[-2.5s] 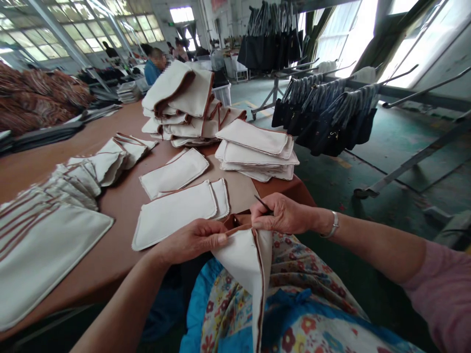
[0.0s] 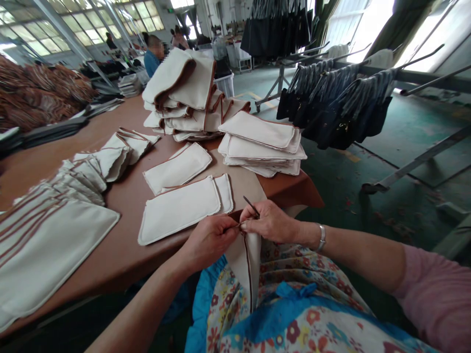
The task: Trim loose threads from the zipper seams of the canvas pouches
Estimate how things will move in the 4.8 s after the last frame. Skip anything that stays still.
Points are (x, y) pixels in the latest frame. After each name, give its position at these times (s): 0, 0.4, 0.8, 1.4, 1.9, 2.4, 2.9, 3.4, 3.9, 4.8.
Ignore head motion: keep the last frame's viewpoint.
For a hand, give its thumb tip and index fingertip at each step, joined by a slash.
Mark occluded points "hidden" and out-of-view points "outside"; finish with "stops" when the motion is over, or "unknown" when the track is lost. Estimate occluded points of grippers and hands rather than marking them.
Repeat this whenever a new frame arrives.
white canvas pouch with brown trim: (245, 262) (244, 264) (246, 274) (248, 268) (245, 267) (248, 259) (257, 174) (261, 130) stops
white canvas pouch with brown trim: (180, 209) (180, 209) (180, 209) (180, 209) (180, 209) (180, 209) (180, 209) (173, 211) (145, 224) (245, 292)
thin metal tool with red handle: (254, 209) (253, 226) (257, 240) (261, 227) (255, 216) (247, 207) (264, 174) (275, 153) (215, 188) (249, 217)
left hand: (240, 230)/(239, 241) (239, 223)/(244, 241) (246, 247)/(246, 253) (243, 242)/(239, 251) (232, 224)/(236, 245) (227, 218)/(230, 230) (178, 184)/(173, 178) (198, 183)/(197, 184) (114, 207)/(116, 214) (222, 247)/(222, 257)
right hand: (243, 229)/(244, 230) (253, 240)/(244, 239) (256, 251)/(248, 235) (251, 242)/(263, 244) (248, 237)/(250, 237) (237, 238)/(235, 212) unknown

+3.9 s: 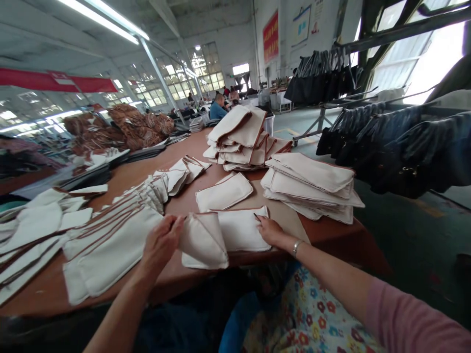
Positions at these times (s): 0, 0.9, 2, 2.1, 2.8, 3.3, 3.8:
white canvas pouch with brown trim: (202, 239) outside (303, 335) (306, 337) (305, 344) (314, 348) (302, 338)
thin metal tool with red handle: (258, 219) (309, 264) (304, 247) (309, 250) (326, 266) (311, 262) (301, 252)
left hand: (188, 221)/(186, 226) (282, 289)/(278, 300) (290, 273)/(291, 284) (293, 276)/(291, 286) (296, 282)/(287, 296) (295, 279)/(285, 295) (274, 264)/(281, 282)
right hand: (259, 228)/(256, 218) (295, 294)/(290, 282) (295, 274)/(294, 274) (298, 274)/(294, 275) (310, 284)/(299, 272) (298, 279)/(307, 285) (293, 281)/(298, 285)

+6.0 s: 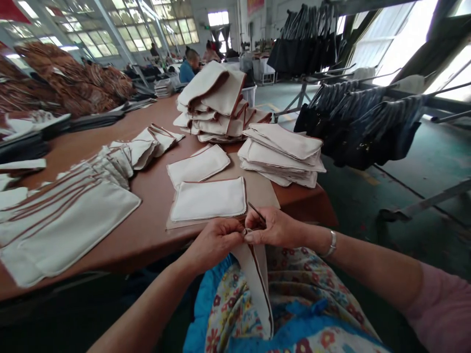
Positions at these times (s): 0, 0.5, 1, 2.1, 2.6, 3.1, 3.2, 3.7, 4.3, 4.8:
white canvas pouch with brown trim: (255, 273) (259, 268) (253, 271) (266, 275) (265, 274) (269, 280) (268, 281) (268, 283) (267, 276) (266, 271)
thin metal tool with red handle: (260, 215) (263, 213) (274, 230) (268, 230) (271, 214) (269, 235) (267, 237) (258, 242) (268, 228) (268, 229)
left hand: (244, 238)/(243, 245) (249, 236)/(250, 244) (247, 228)/(249, 245) (259, 244)/(254, 255) (262, 253)/(255, 249) (265, 250)/(259, 248) (265, 250)/(259, 249) (269, 262)/(261, 260) (263, 256)/(255, 248) (250, 245)/(252, 250)
right hand: (248, 241)/(252, 233) (253, 234)/(255, 235) (262, 239)/(260, 244) (260, 242)/(264, 243) (267, 225)/(268, 228) (272, 253)/(284, 265) (274, 255)/(284, 266) (265, 245)/(275, 262) (267, 251)/(263, 247) (263, 242)/(263, 246)

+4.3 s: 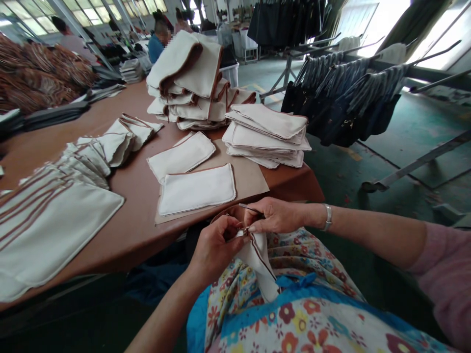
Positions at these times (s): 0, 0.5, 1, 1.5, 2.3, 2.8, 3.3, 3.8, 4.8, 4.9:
white canvas pouch with brown trim: (255, 256) (254, 251) (246, 250) (247, 249) (248, 251) (260, 251) (226, 188) (259, 119) (261, 113) (261, 113)
white canvas pouch with brown trim: (197, 188) (197, 188) (197, 188) (197, 188) (197, 188) (197, 188) (197, 188) (192, 191) (209, 258) (210, 266)
thin metal tool with red handle: (254, 211) (253, 212) (252, 227) (255, 229) (259, 207) (256, 203) (268, 137) (260, 156) (244, 193) (247, 197)
left hand: (250, 238)/(243, 231) (236, 230)/(239, 233) (240, 225)/(234, 249) (242, 228)/(235, 246) (227, 219)/(238, 241) (248, 227)/(241, 240) (200, 218)/(185, 193) (210, 173)/(208, 165) (200, 214)/(211, 207) (199, 216)/(209, 214)
right hand: (253, 232)/(250, 230) (249, 225)/(249, 228) (250, 230)/(248, 233) (254, 230)/(251, 234) (251, 233)/(255, 233) (249, 222)/(252, 223) (246, 162)/(241, 154) (280, 127)/(293, 115) (228, 218)/(220, 215) (229, 230)/(230, 219)

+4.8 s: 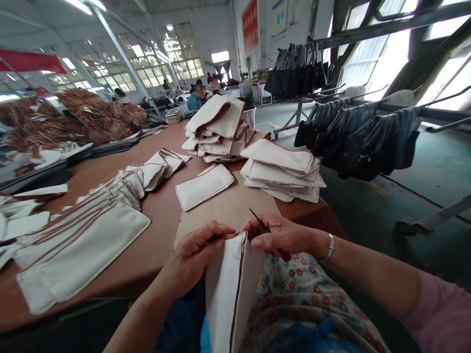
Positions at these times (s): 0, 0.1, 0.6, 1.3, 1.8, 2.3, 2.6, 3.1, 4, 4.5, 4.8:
white canvas pouch with brown trim: (231, 289) (231, 298) (262, 305) (266, 289) (267, 284) (272, 292) (273, 294) (280, 299) (273, 287) (281, 288) (282, 293)
thin metal tool with red handle: (265, 227) (268, 232) (269, 238) (268, 221) (264, 219) (270, 219) (275, 226) (271, 240) (281, 213) (284, 226) (284, 226)
left hand: (226, 243)/(235, 238) (225, 245)/(233, 244) (250, 258)/(250, 261) (255, 243)/(251, 247) (254, 239)/(252, 245) (251, 237)/(253, 252) (251, 231)/(252, 250) (266, 247)/(260, 258) (263, 242)/(257, 253) (253, 247)/(253, 239) (258, 246)/(261, 242)
right hand: (252, 250)/(243, 246) (252, 262)/(252, 252) (258, 254)/(263, 262) (259, 234)/(266, 243) (253, 228)/(263, 236) (263, 238)/(259, 239) (267, 241)/(262, 245) (276, 252)/(270, 254) (272, 223)/(265, 234) (267, 231)/(265, 240) (267, 234)/(266, 242)

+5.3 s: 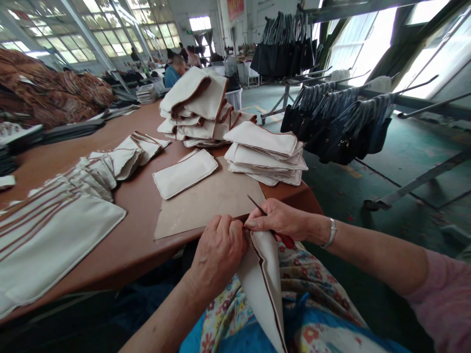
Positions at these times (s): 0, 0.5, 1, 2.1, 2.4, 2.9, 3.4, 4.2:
white canvas pouch with brown trim: (263, 277) (262, 272) (285, 255) (246, 266) (247, 267) (250, 267) (249, 269) (255, 266)
thin metal tool with red handle: (265, 215) (260, 209) (290, 177) (249, 219) (253, 218) (256, 216) (258, 218) (262, 221)
left hand: (239, 232)/(239, 241) (241, 225)/(243, 228) (233, 244)/(237, 245) (243, 243)/(239, 243) (240, 239)/(240, 243) (244, 236)/(240, 246) (249, 241)/(242, 251) (253, 248)/(246, 253)
right hand: (248, 226)/(252, 235) (250, 228)/(253, 230) (281, 194)/(279, 198) (243, 242)/(241, 232) (244, 239)/(245, 235) (245, 237)/(244, 236) (258, 251)/(249, 252) (254, 241)/(259, 245)

